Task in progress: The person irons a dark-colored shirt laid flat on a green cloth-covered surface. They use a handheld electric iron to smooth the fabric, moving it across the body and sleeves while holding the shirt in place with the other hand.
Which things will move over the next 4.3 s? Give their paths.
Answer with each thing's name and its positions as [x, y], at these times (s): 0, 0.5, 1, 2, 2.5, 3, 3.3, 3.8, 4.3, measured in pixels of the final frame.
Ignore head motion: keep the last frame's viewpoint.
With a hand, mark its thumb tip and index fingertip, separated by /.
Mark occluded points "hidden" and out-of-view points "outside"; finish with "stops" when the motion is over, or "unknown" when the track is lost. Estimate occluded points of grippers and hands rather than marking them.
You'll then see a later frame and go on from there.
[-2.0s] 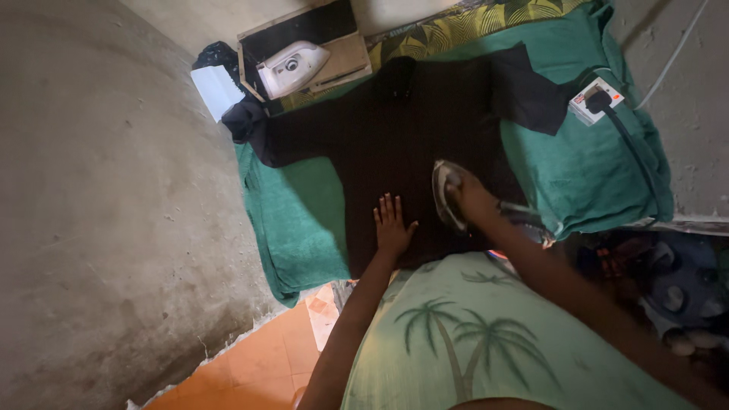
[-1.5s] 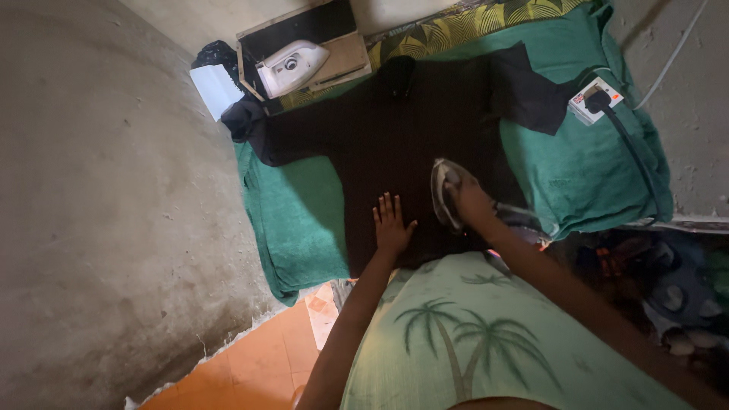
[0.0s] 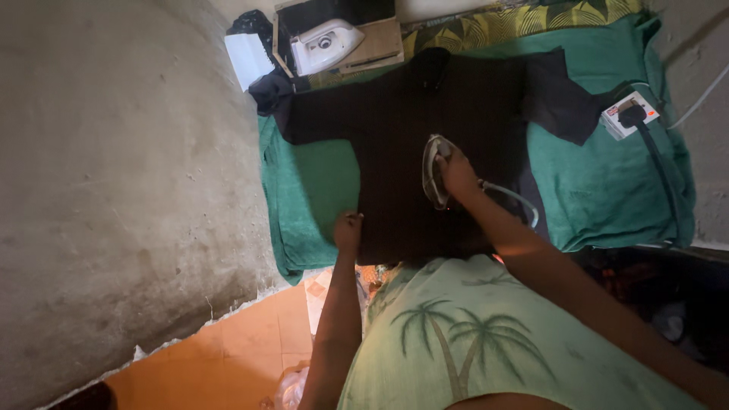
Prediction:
corded metallic electric iron: [437, 171] [440, 213] [418, 178] [385, 184] [376, 214] [367, 186] [360, 165] [372, 229] [393, 230]
left hand: [364, 212]/[356, 212] [364, 213]/[357, 214] [362, 211]/[356, 212] [359, 215]/[354, 216] [357, 230]/[355, 230] [359, 238]/[353, 235] [356, 246]/[353, 245] stops
right hand: [437, 156]/[452, 146] [439, 207]/[451, 192] [412, 163]/[422, 150] [382, 171]/[392, 158] [369, 205]/[375, 192] [361, 173]/[372, 159] [354, 150]/[361, 140] [361, 225]/[371, 211] [387, 229]/[398, 217]

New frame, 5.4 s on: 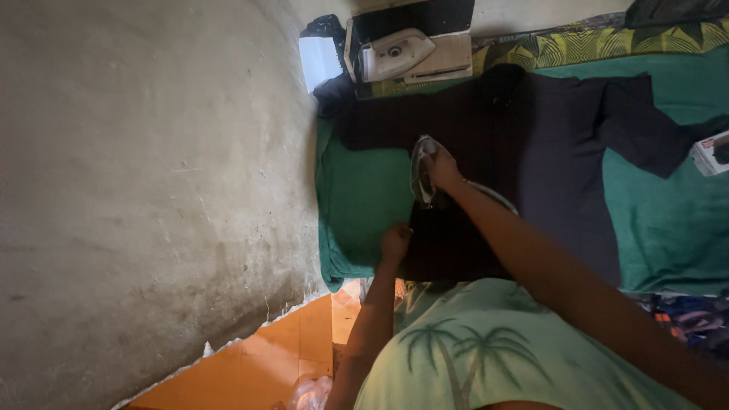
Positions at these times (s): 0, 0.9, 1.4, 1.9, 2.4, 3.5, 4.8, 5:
corded metallic electric iron: [426, 171] [474, 162] [462, 126] [463, 144] [457, 120] [472, 130] [459, 102] [458, 105]
left hand: [413, 227]/[408, 226] [422, 141]/[411, 144] [412, 143]/[411, 148] [413, 147]/[413, 151] [414, 143]/[413, 146] [427, 84]/[426, 87] [440, 76]/[437, 77] [437, 78]/[436, 81]
right hand: [423, 155]/[434, 142] [482, 144]/[494, 146] [467, 103]/[479, 98] [465, 130]/[473, 121] [460, 102]/[468, 99] [478, 116]/[492, 117] [467, 82]/[483, 81] [461, 89]/[473, 92]

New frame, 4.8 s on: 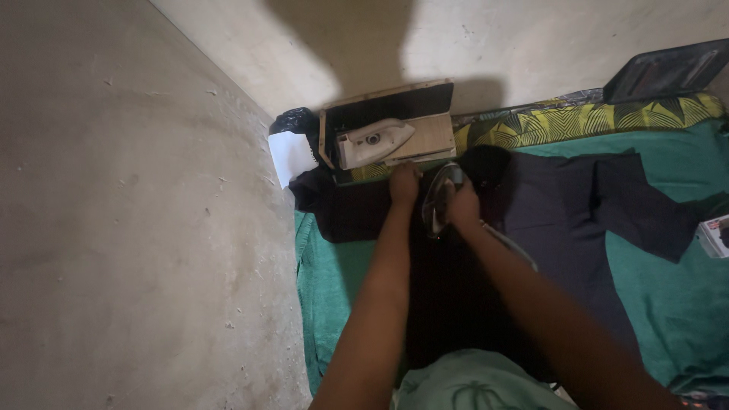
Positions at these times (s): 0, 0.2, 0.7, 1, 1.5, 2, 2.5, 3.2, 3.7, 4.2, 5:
corded metallic electric iron: [442, 199] [440, 198] [443, 210] [444, 220] [440, 209] [444, 218] [448, 245] [445, 248] [437, 219] [435, 274] [425, 297]
left hand: [418, 171]/[415, 172] [416, 171]/[415, 174] [408, 174]/[407, 175] [397, 184]/[392, 175] [393, 261]/[393, 261] [401, 252]/[403, 251] [400, 252]/[401, 251] [399, 256]/[401, 254] [400, 254]/[401, 254] [397, 253]/[397, 253] [392, 302]/[391, 299]
right hand: [448, 181]/[465, 175] [442, 184]/[455, 182] [446, 194]/[459, 181] [445, 206]/[457, 191] [439, 195]/[451, 181] [445, 199]/[455, 189] [447, 232]/[456, 216] [444, 236]/[452, 219] [435, 200]/[449, 191] [436, 265]/[450, 249] [419, 289]/[429, 267]

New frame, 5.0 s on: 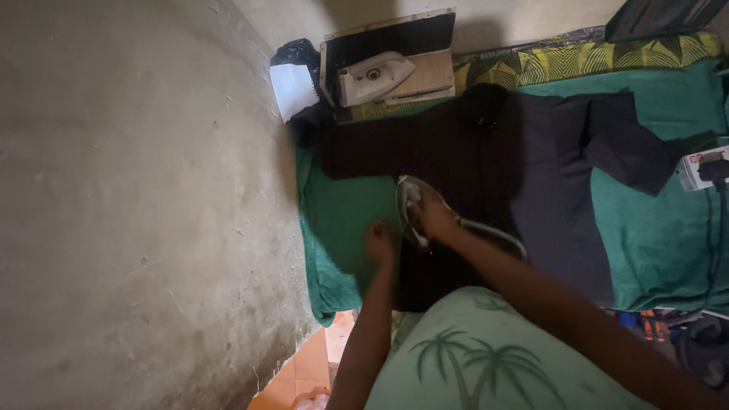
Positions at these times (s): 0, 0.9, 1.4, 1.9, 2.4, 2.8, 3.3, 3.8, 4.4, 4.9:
corded metallic electric iron: [416, 211] [442, 246] [437, 167] [439, 138] [440, 148] [438, 131] [450, 205] [454, 175] [447, 146] [444, 143]
left hand: [384, 222]/[383, 220] [424, 209]/[413, 186] [421, 205]/[407, 182] [421, 202]/[406, 179] [422, 201]/[407, 178] [422, 201]/[408, 179] [422, 199]/[409, 178] [430, 192]/[427, 170] [387, 226]/[386, 224] [407, 249]/[401, 245]
right hand: [410, 202]/[420, 184] [440, 248]/[454, 235] [436, 152]/[448, 138] [443, 116]/[458, 110] [442, 133]/[454, 124] [439, 115]/[450, 116] [451, 199]/[466, 188] [457, 161]/[472, 154] [452, 129]/[466, 119] [446, 122]/[460, 116]

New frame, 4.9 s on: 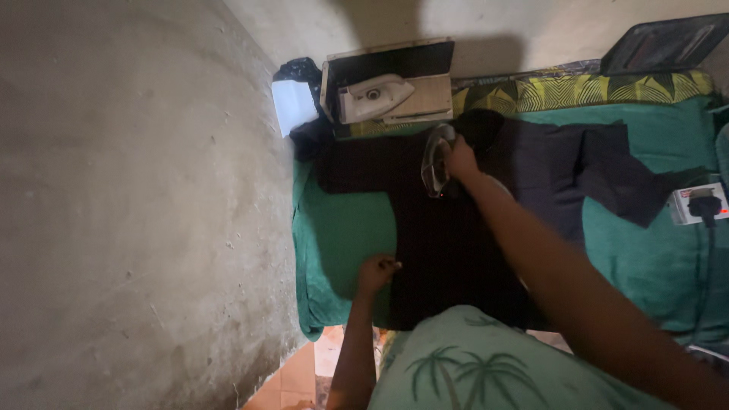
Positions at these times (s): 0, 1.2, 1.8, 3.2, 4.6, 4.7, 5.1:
corded metallic electric iron: [439, 161] [433, 190] [430, 268] [411, 284] [414, 317] [416, 321] [439, 317]
left hand: [400, 265]/[393, 262] [398, 268]/[395, 266] [393, 270]/[387, 268] [397, 315]/[388, 307] [390, 321]/[381, 316] stops
right hand: [441, 140]/[455, 135] [430, 172]/[441, 160] [429, 263]/[441, 248] [405, 278]/[415, 267] [404, 334]/[404, 309] [409, 338]/[406, 309] [435, 343]/[434, 317]

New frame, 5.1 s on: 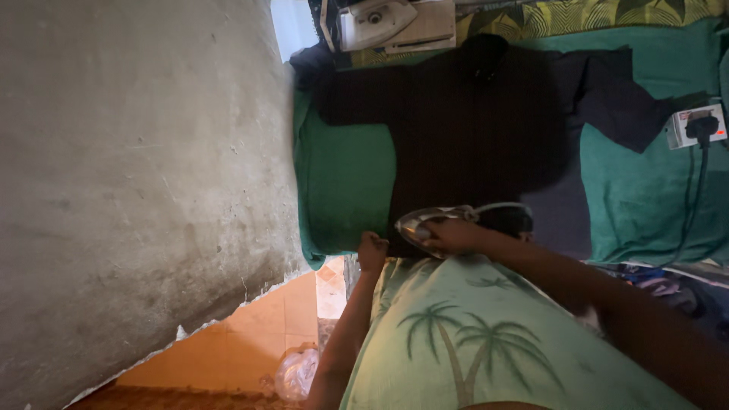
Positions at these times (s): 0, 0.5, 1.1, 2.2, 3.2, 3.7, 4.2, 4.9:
corded metallic electric iron: [432, 228] [426, 228] [414, 192] [402, 167] [400, 157] [409, 224] [452, 219] [449, 157]
left hand: [385, 238]/[375, 234] [384, 239]/[374, 234] [384, 240]/[375, 232] [385, 243]/[377, 234] [384, 243]/[377, 234] [384, 229]/[382, 226] [428, 181]/[423, 156] [422, 182]/[421, 157]
right hand: [426, 249]/[426, 230] [416, 238]/[418, 222] [411, 181]/[423, 179] [398, 149]/[412, 134] [398, 144]/[407, 132] [400, 229]/[410, 216] [454, 216]/[472, 204] [451, 140]/[466, 129]

